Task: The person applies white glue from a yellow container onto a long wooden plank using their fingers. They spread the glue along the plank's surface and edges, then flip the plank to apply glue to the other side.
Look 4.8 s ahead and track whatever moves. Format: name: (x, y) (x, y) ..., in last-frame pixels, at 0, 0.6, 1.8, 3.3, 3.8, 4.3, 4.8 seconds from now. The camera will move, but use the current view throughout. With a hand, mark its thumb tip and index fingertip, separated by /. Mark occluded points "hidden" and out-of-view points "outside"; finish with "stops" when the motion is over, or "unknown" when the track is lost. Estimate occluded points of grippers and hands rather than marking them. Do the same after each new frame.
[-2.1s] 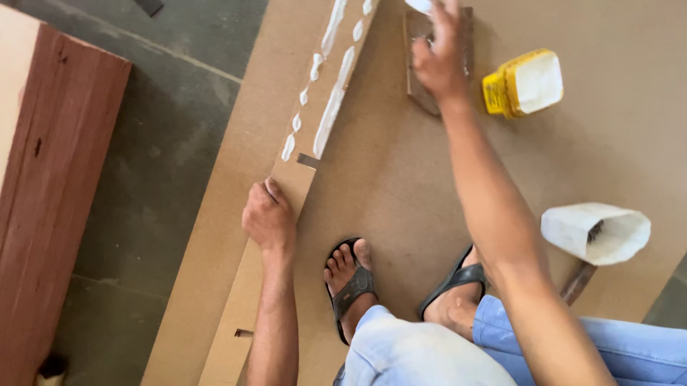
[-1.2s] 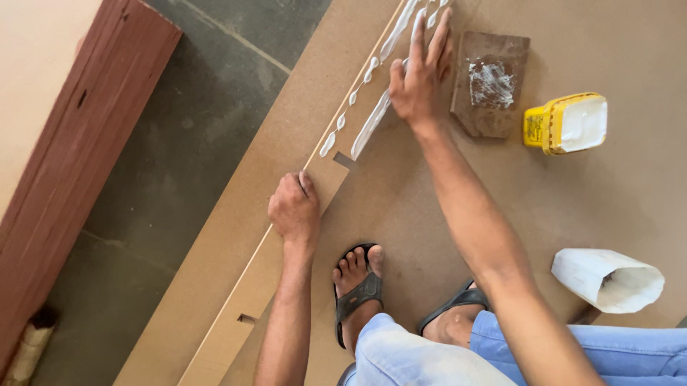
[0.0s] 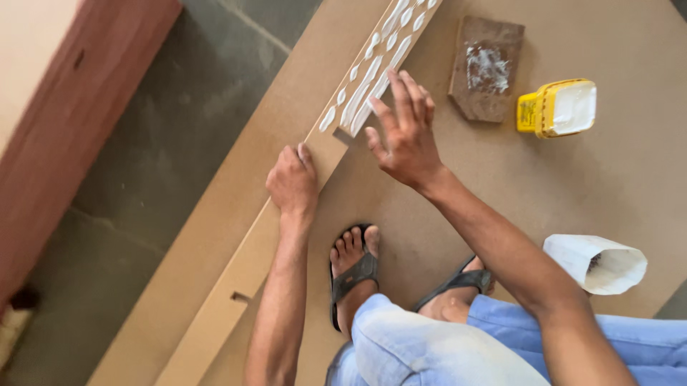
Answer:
long notched wooden plank: (324, 159) (349, 109) (348, 107) (307, 189) (287, 202) (338, 163) (368, 107)
left hand: (303, 146)/(297, 160) (339, 111)/(322, 110) (316, 152)/(297, 172) (295, 144)/(303, 157) (282, 254)/(240, 222) (321, 236)/(288, 205) (367, 152)/(331, 117)
right hand: (369, 129)/(373, 97) (526, 129)/(571, 105) (533, 140)/(555, 124) (334, 133)/(347, 78) (322, 168)/(337, 114) (398, 134)/(425, 87) (546, 126)/(585, 108)

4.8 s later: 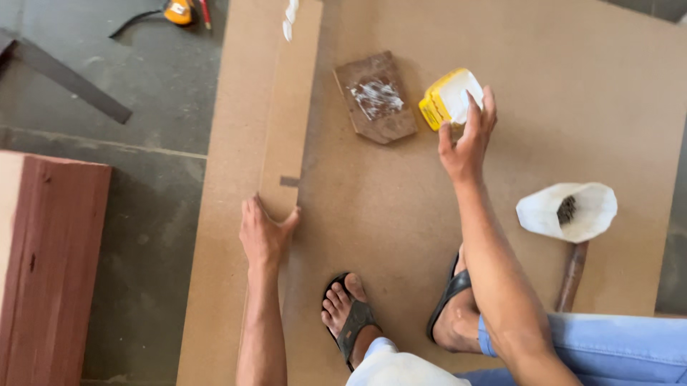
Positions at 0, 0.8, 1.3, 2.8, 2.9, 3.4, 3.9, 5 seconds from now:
long notched wooden plank: (281, 172) (293, 179) (287, 181) (291, 174) (289, 176) (289, 191) (282, 111) (294, 175)
left hand: (297, 209)/(253, 194) (292, 179)/(277, 194) (285, 181)/(271, 198) (277, 163)/(271, 181) (276, 163)/(269, 181) (274, 166)/(270, 183) (258, 190)/(257, 197) (278, 186)/(276, 203)
right hand: (445, 120)/(470, 91) (453, 132)/(477, 103) (461, 128)/(491, 93) (296, 81)/(293, 36) (294, 95)/(290, 51) (279, 155)/(278, 116) (386, 120)/(408, 82) (463, 127)/(504, 91)

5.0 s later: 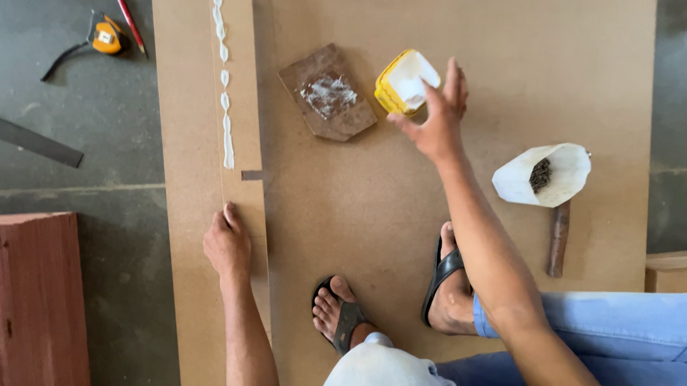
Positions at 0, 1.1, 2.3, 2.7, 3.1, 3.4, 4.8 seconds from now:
long notched wooden plank: (245, 191) (253, 203) (252, 213) (256, 223) (258, 225) (247, 203) (262, 217)
left hand: (229, 205)/(233, 221) (237, 210)/(238, 227) (230, 195)/(232, 214) (234, 196)/(235, 214) (236, 198)/(237, 214) (229, 203)/(232, 218) (247, 223)/(246, 240)
right hand: (390, 117)/(421, 76) (274, 43)/(264, 5) (276, 124)/(247, 84) (287, 179)/(252, 142) (311, 164)/(289, 132) (394, 118)/(423, 64) (274, 53)/(275, 32)

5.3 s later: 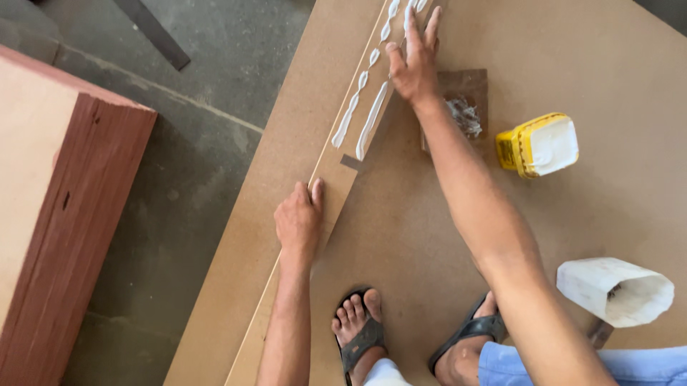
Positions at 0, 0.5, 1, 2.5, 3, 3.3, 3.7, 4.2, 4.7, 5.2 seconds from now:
long notched wooden plank: (332, 187) (331, 195) (328, 208) (330, 229) (322, 237) (330, 255) (323, 269) (319, 280) (321, 272) (321, 233)
left hand: (320, 183)/(307, 198) (321, 174)/(308, 189) (320, 177)/(307, 191) (314, 245)/(301, 260) (307, 254)/(295, 269) (316, 251)/(306, 266) (318, 242)/(311, 259) (304, 234)/(312, 251) (305, 238)/(310, 252) (299, 228)/(293, 251)
right hand: (391, 45)/(413, 4) (352, 104)/(379, 63) (335, 176)/(351, 132) (492, 216)/(531, 195) (484, 227)/(505, 194) (381, 201)/(393, 166) (359, 184)/(372, 142) (329, 229)/(345, 189) (347, 265)/(359, 228) (491, 205)/(543, 176)

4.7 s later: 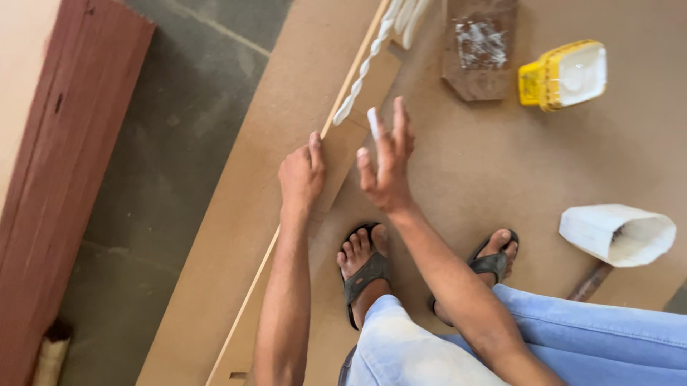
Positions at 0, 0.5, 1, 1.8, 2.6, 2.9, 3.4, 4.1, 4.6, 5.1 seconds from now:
long notched wooden plank: (330, 177) (328, 141) (327, 145) (330, 162) (331, 162) (333, 166) (330, 179) (318, 208) (319, 201) (322, 176)
left hand: (315, 136)/(317, 159) (307, 131)/(299, 161) (311, 130)/(304, 160) (317, 128)/(315, 146) (322, 140)/(314, 150) (323, 140)/(316, 150) (320, 141)/(318, 154) (322, 148)/(321, 160) (319, 144)/(319, 157) (317, 133)/(317, 146)
right hand: (362, 153)/(375, 114) (502, 108)/(556, 73) (507, 119)/(544, 92) (392, 108)/(403, 69) (389, 67)/(410, 21) (373, 111)/(391, 63) (361, 174)/(370, 120) (355, 227)/(336, 191) (360, 199)/(346, 172) (434, 54)/outside

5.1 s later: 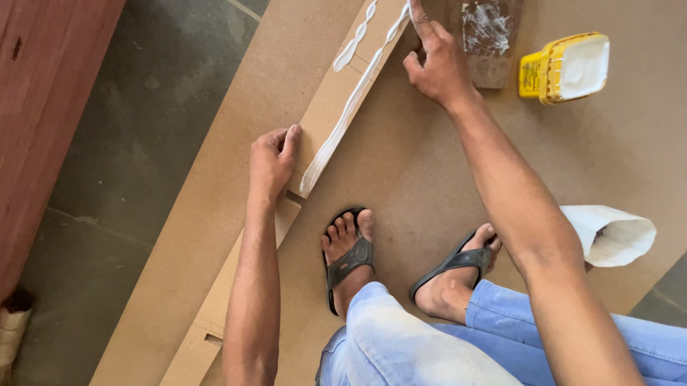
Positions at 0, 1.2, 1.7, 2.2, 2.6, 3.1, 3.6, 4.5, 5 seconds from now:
long notched wooden plank: (301, 172) (290, 207) (289, 206) (309, 155) (325, 124) (324, 139) (306, 170) (305, 183) (304, 188)
left hand: (297, 127)/(296, 141) (304, 138)/(305, 153) (301, 137)/(303, 151) (292, 128)/(291, 140) (302, 123)/(296, 138) (315, 100)/(312, 117) (265, 158)/(277, 166) (292, 171)/(284, 185) (295, 169)/(283, 188)
right hand: (417, 56)/outside (340, 224)/(308, 189) (346, 202)/(323, 160) (392, 122)/(382, 82) (514, 96)/(560, 66) (500, 111)/(545, 88) (482, 151)/(518, 122) (363, 76)/(385, 20) (346, 85)/(373, 33)

